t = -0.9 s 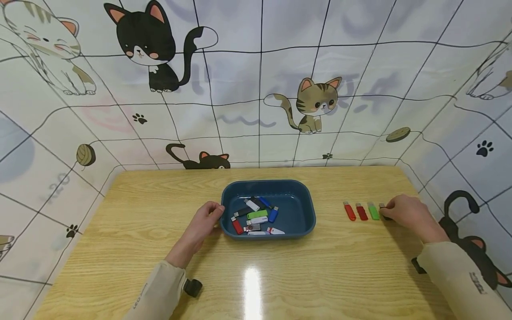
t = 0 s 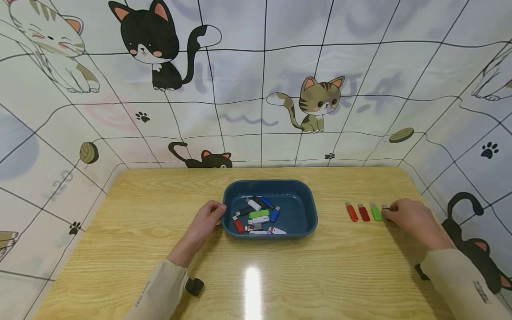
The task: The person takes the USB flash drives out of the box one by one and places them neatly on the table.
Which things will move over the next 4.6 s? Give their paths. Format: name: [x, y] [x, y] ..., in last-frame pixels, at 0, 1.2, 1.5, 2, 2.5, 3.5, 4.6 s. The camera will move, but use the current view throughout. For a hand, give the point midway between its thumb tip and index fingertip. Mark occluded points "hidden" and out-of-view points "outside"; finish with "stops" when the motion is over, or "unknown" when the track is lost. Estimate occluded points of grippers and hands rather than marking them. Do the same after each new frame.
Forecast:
right hand: [391, 217] [367, 186] [341, 183] [298, 184] [267, 187] [255, 209] [261, 215]

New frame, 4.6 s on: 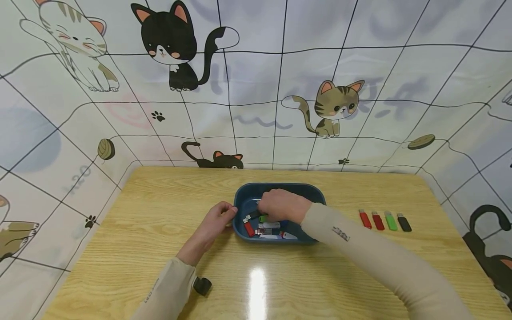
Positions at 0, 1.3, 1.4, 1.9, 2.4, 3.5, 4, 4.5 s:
green capped USB flash drive: [263, 219] [264, 218] [264, 218] [264, 215] [270, 205] [314, 192] [345, 188] [375, 191]
right hand: [271, 218] [270, 218] [269, 218] [273, 216] [277, 209] [318, 197] [347, 194] [377, 195]

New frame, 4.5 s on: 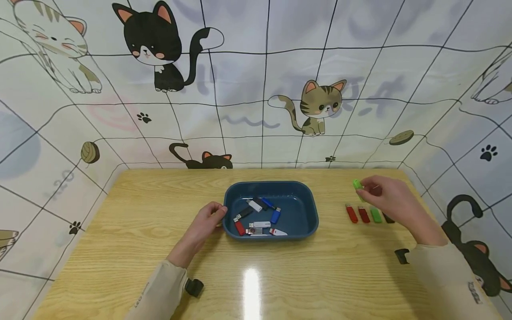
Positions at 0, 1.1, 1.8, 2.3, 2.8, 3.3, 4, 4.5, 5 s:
green capped USB flash drive: [358, 186] [394, 200] [397, 205] [397, 208] [399, 211] stops
right hand: [361, 190] [400, 200] [405, 207] [406, 210] [407, 213] [407, 209] [349, 182] [298, 178] [268, 179]

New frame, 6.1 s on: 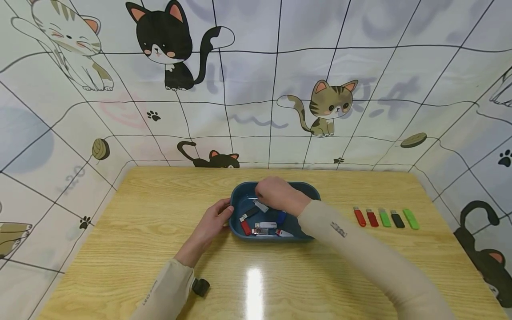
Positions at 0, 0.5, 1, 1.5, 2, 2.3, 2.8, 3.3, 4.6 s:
white USB flash drive: [261, 206] [261, 206] [261, 208] [257, 205] [257, 207] [257, 211] [257, 210] [259, 204] [314, 196]
right hand: [263, 201] [261, 205] [262, 206] [262, 207] [261, 210] [261, 213] [263, 211] [264, 205] [319, 200]

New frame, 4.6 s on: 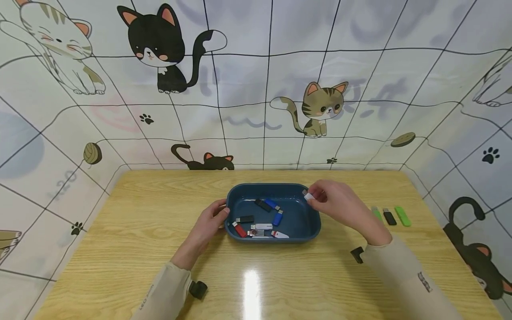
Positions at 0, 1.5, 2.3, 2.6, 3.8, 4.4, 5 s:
white USB flash drive: [308, 196] [361, 229] [362, 235] [363, 235] hidden hidden hidden
right hand: [313, 199] [366, 233] [366, 237] [366, 237] [300, 184] [269, 185] [266, 200]

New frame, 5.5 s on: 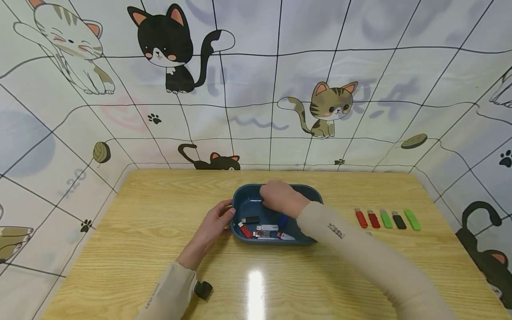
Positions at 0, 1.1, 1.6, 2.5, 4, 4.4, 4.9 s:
black USB flash drive: hidden [260, 209] [260, 208] [262, 205] [293, 190] [303, 189] [329, 189]
right hand: [269, 203] [263, 212] [265, 211] [267, 208] [295, 194] [306, 193] [333, 197]

